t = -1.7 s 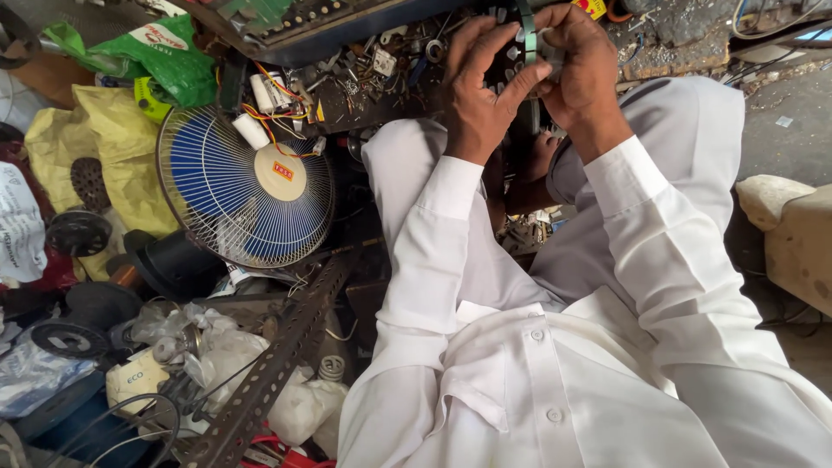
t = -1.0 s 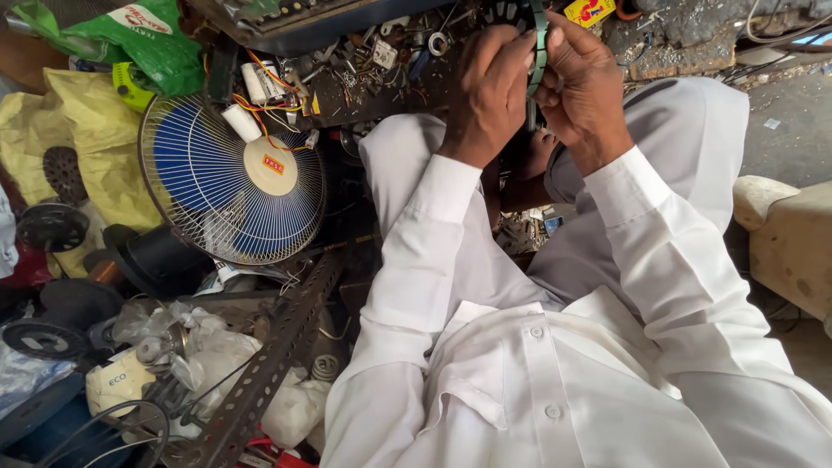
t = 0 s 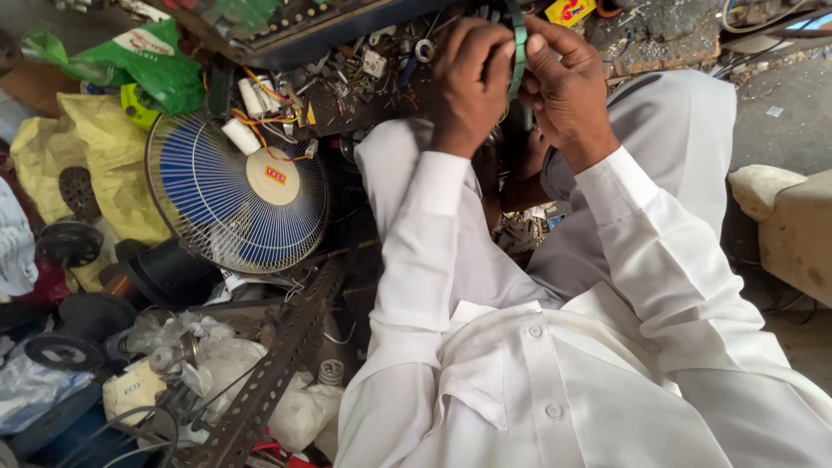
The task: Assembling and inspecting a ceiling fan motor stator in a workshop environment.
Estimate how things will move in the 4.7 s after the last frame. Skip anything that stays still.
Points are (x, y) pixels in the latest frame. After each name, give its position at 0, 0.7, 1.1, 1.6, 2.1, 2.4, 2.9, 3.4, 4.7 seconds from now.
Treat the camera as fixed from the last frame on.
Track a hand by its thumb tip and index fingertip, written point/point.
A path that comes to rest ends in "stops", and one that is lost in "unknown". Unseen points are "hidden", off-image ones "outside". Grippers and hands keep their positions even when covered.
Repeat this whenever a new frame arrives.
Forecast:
round slotted fan motor stator with shaft: (511, 45) (505, 46) (494, 53) (442, 103) stops
small translucent plastic bag: hidden hidden hidden (348, 251) (348, 251) (370, 230) (399, 202) (397, 211) (397, 224)
left hand: (510, 42)/(506, 33) (521, 79)/(498, 32) (500, 85)/(474, 43) (461, 141)/(481, 137) (358, 188)/(397, 187) (283, 195)/(304, 196) (376, 194)/(372, 200) (378, 230)/(381, 226) (362, 228)/(363, 222)
right hand: (533, 40)/(520, 21) (577, 10)/(563, 28) (546, 58)/(540, 72) (437, 206)/(431, 191) (329, 262)/(341, 250) (414, 188)/(421, 185) (516, 155)/(522, 158) (509, 188)/(511, 181) (501, 204)/(496, 193)

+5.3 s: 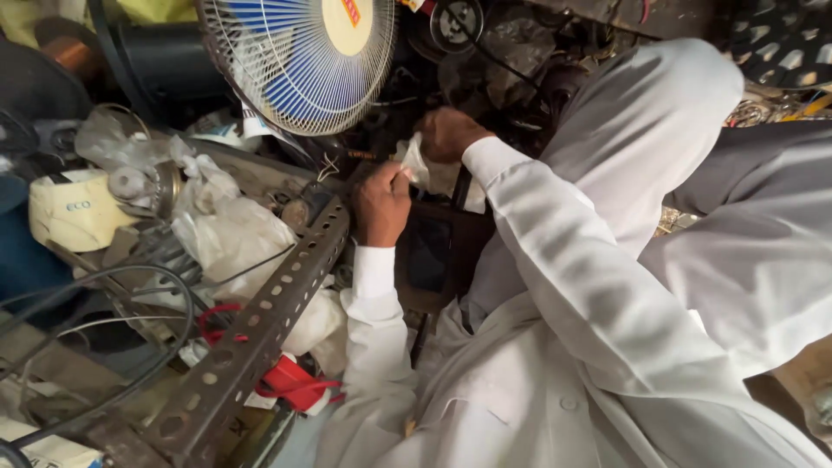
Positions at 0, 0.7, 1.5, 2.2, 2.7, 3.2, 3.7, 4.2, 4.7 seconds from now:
round slotted fan motor stator with shaft: (785, 45) (785, 45) (785, 45) outside outside outside outside outside outside
small translucent plastic bag: (429, 166) (400, 114) (397, 134) (499, 125) stops
left hand: (403, 164)/(399, 160) (423, 109)/(431, 104) (416, 175)/(418, 170) outside outside outside outside outside outside
right hand: (424, 135)/(412, 118) (417, 97)/(432, 74) (422, 119)/(413, 101) outside outside outside outside outside outside

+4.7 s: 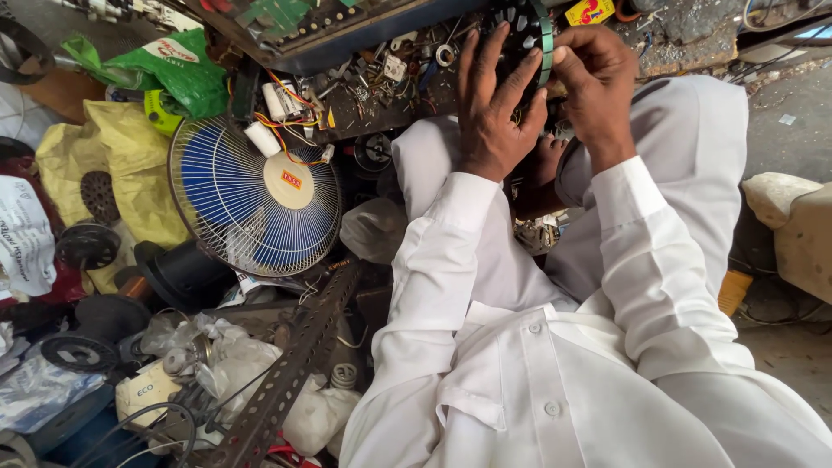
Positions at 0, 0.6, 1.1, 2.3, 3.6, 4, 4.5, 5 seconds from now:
round slotted fan motor stator with shaft: (525, 49) (481, 57) hidden (512, 59) (573, 145) (572, 139) (588, 127) (585, 126)
small translucent plastic bag: (373, 230) (373, 230) (348, 221) (369, 234) (369, 234) (369, 234) hidden hidden
left hand: (539, 89)/(537, 51) (528, 116)/(521, 84) (362, 229)/(362, 223) (539, 83)/(496, 33) (527, 125)/(564, 103) (525, 127)/(556, 100) (598, 218)/(582, 149) (633, 193)/(607, 116)
right hand: (553, 49)/(555, 44) (545, 94)/(548, 98) (561, 95)/(555, 99) (575, 82)/(578, 62) (659, 78)/(553, 75) (666, 70)/(555, 69) (677, 64)/(571, 59) (663, 72)/(573, 58)

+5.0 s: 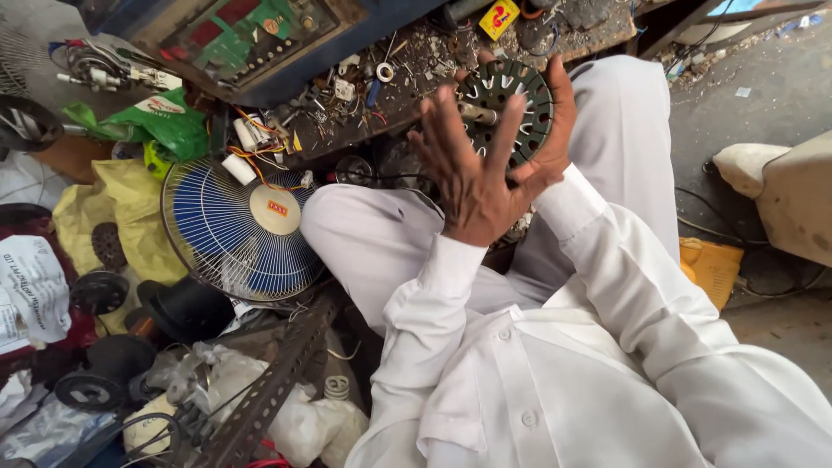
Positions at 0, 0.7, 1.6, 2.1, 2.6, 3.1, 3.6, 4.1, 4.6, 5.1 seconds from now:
round slotted fan motor stator with shaft: (507, 114) (499, 136) (476, 124) (460, 146) (444, 146) (457, 150) (477, 131) (473, 120) (462, 131) (424, 174)
left hand: (562, 172)/(516, 102) (508, 202)/(461, 112) (446, 140)/(441, 113) (419, 145)/(443, 146) (427, 146)/(414, 126) (425, 149)/(415, 122) (482, 163)/(457, 116) (517, 193)/(481, 142) (486, 189)/(411, 122) (400, 185)/(398, 141)
right hand: (566, 57)/(486, 56) (553, 60)/(465, 78) (534, 76)/(457, 66) (481, 110)/(471, 121) (457, 128)/(457, 117) (511, 92)/(440, 112) (530, 106)/(478, 101) (530, 75)/(468, 80) (517, 108)/(474, 89) (453, 141)/(440, 114)

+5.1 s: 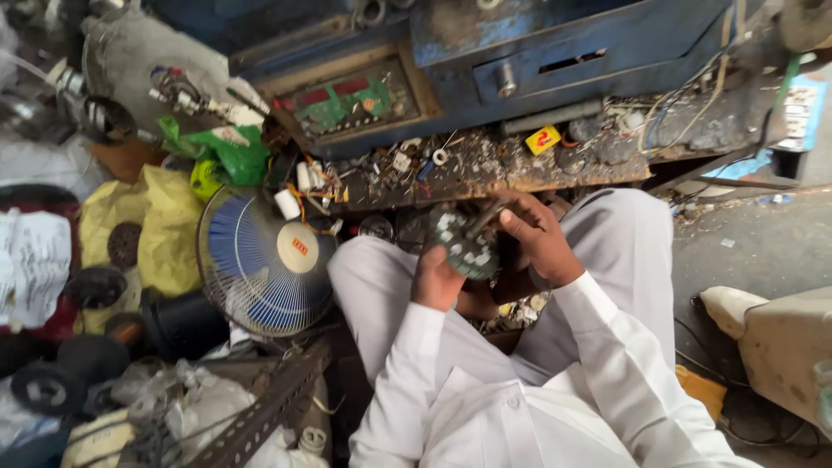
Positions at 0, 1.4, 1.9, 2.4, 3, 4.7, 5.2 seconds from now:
round slotted fan motor stator with shaft: (467, 241) hidden hidden hidden outside outside hidden

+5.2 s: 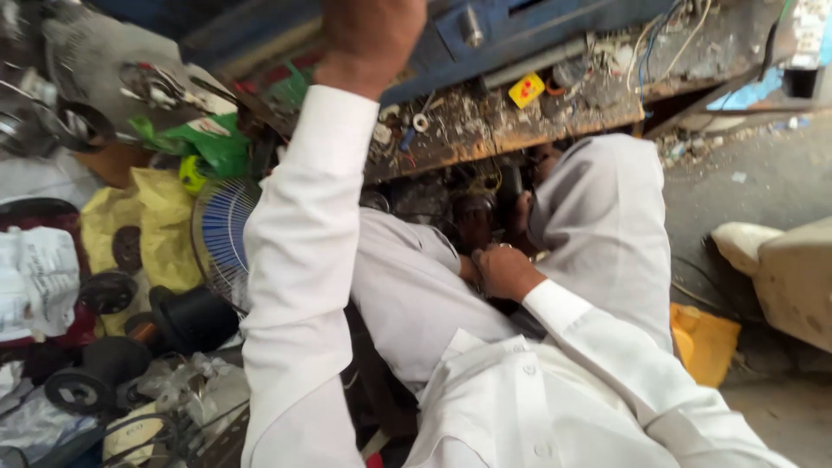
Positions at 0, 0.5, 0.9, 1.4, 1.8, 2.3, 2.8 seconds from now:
small white ring: (420, 122) (420, 122) hidden hidden hidden (439, 96) (436, 98)

